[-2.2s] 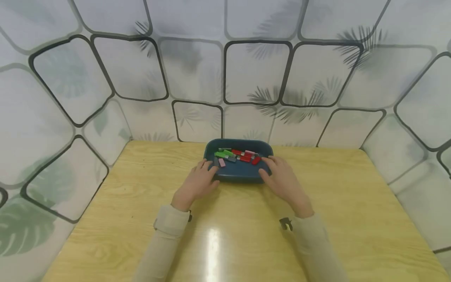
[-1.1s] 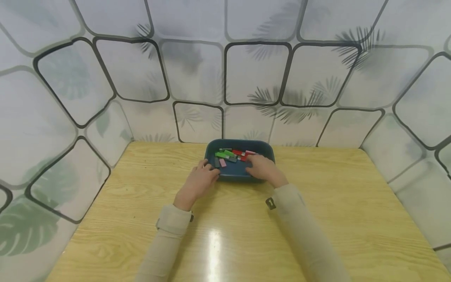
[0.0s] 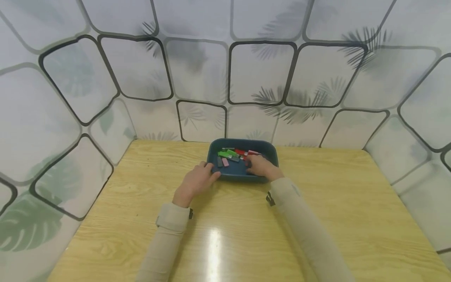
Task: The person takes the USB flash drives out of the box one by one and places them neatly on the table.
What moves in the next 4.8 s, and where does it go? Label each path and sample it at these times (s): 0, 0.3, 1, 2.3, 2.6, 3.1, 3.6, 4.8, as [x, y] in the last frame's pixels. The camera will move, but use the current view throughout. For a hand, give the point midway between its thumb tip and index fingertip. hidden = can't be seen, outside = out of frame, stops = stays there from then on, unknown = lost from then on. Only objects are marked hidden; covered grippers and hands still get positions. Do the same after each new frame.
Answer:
red USB flash drive: hidden hidden hidden hidden [253, 152] [257, 155] [257, 167] [260, 199]
right hand: [247, 168] [249, 166] [256, 159] [257, 156] [256, 153] [258, 156] [260, 162] [259, 192]

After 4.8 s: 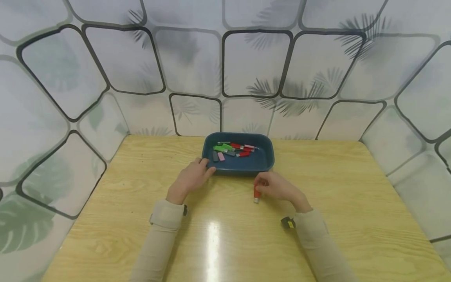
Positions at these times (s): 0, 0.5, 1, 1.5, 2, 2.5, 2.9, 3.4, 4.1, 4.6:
right hand: [255, 188] [257, 187] [257, 186] [257, 185] [259, 174] [257, 153] [251, 151] [250, 158] [246, 154] [246, 152]

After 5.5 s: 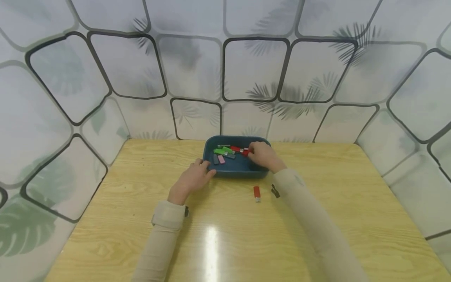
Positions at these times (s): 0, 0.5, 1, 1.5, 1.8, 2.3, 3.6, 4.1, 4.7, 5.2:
red USB flash drive: [246, 153] [251, 147] [248, 148] [240, 160] [239, 170] [242, 192] stops
right hand: [250, 154] [250, 149] [250, 143] [243, 154] [240, 164] [239, 189] [244, 192] [243, 194] [246, 172] [238, 156]

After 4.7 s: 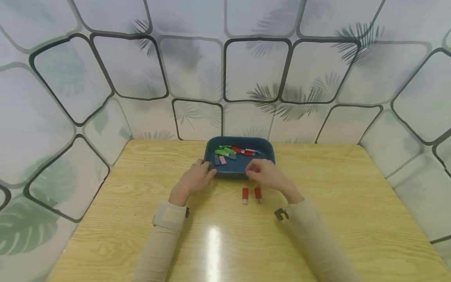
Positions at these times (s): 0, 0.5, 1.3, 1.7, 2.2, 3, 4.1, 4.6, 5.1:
pink USB flash drive: [223, 160] [223, 160] [223, 160] [221, 160] [221, 159] [221, 159] [223, 159] [224, 151] [224, 151]
right hand: [247, 173] [239, 156] [223, 158] [223, 162] [223, 163] [223, 163] [225, 160] [225, 154] [223, 151]

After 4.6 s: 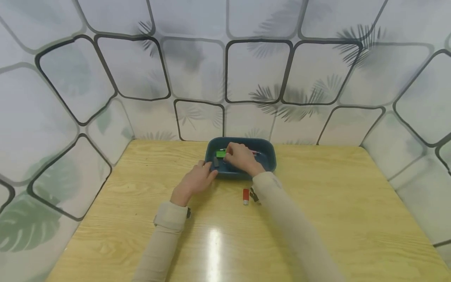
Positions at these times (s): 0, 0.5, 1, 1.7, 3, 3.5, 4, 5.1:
pink USB flash drive: [225, 151] [225, 151] [228, 161] [230, 181] [231, 197] stops
right hand: [226, 155] [224, 152] [228, 157] [229, 182] [228, 188] [227, 166] [228, 157] [227, 163]

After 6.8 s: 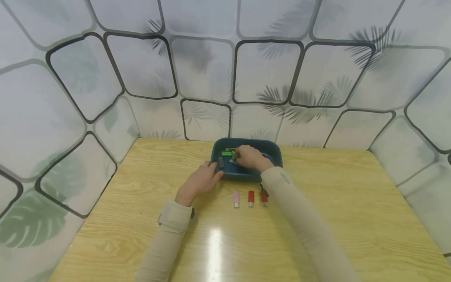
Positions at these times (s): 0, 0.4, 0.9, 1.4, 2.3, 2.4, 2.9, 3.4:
green USB flash drive: [234, 155] [234, 154] [233, 152] [239, 152] [256, 160] [260, 162] [272, 177] [280, 201]
right hand: [235, 159] [236, 158] [234, 154] [243, 153] [261, 161] [264, 161] [276, 173] [278, 194]

